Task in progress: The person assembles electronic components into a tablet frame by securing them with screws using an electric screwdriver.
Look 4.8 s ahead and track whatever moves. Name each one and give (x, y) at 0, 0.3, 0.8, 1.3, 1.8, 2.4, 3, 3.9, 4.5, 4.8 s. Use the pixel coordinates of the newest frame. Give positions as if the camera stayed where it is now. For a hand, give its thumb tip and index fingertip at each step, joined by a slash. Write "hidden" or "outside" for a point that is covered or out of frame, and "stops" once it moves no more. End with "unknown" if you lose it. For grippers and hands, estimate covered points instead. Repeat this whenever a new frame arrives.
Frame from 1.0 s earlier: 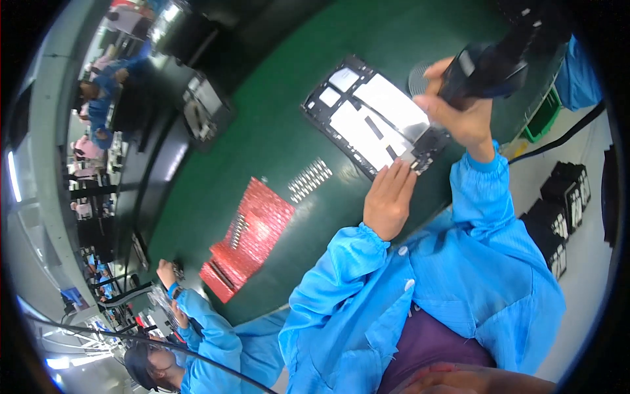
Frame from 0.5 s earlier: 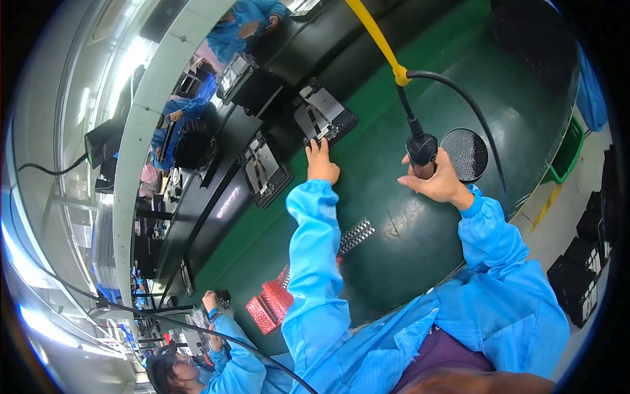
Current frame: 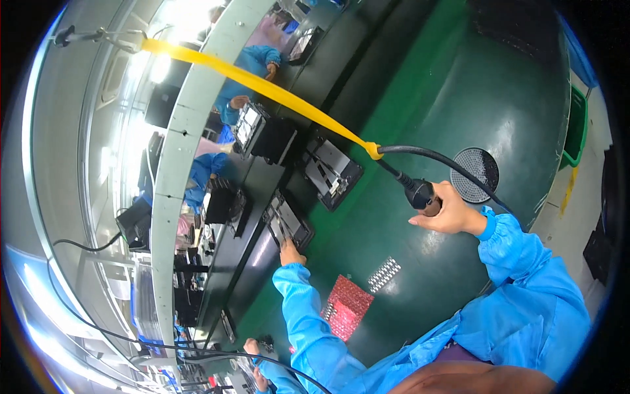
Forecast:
black tablet frame with silver panel: (287, 223) (286, 222) (373, 254) (432, 249) (427, 243) stops
black electric screwdriver: (423, 196) (424, 190) (441, 163) (458, 177) (449, 178) (451, 169) (451, 161) (465, 135) (459, 138) (465, 146)
left hand: (298, 256)/(288, 237) (287, 250)/(279, 238) (354, 286)/(339, 271) (461, 309)/(464, 295) (401, 282)/(396, 277) (376, 287)/(370, 284) (380, 275)/(375, 276) (383, 220)/(381, 222) (379, 232)/(374, 232) (380, 259)/(377, 255)
right hand: (416, 223)/(415, 204) (414, 218)/(422, 203) (422, 195)/(418, 172) (432, 182)/(434, 159) (428, 193)/(430, 168) (429, 194)/(430, 168) (429, 192)/(426, 169) (443, 154)/(446, 135) (436, 163)/(441, 149) (455, 168)/(456, 146)

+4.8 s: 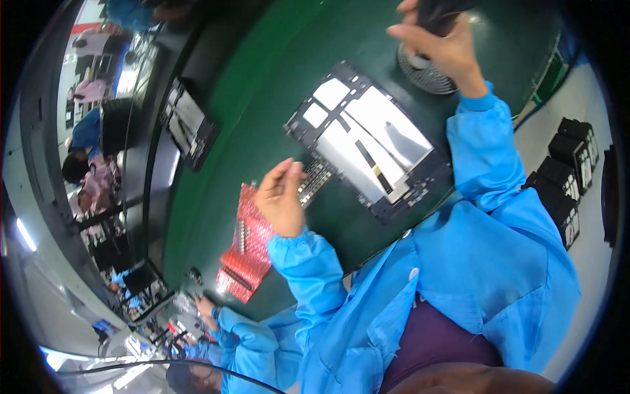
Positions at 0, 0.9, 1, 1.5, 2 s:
black electric screwdriver: (436, 18) (434, 28) (430, 25) (427, 23) (292, 74)
left hand: (295, 165)/(290, 160) (318, 162)/(312, 160) (320, 163)/(313, 161) (353, 161)/(330, 147) (360, 145)/(338, 130)
right hand: (416, 42)/(420, 14) (394, 31)/(405, 7) (394, 30)/(405, 6) (385, 48)/(373, 4) (268, 123)/(259, 92)

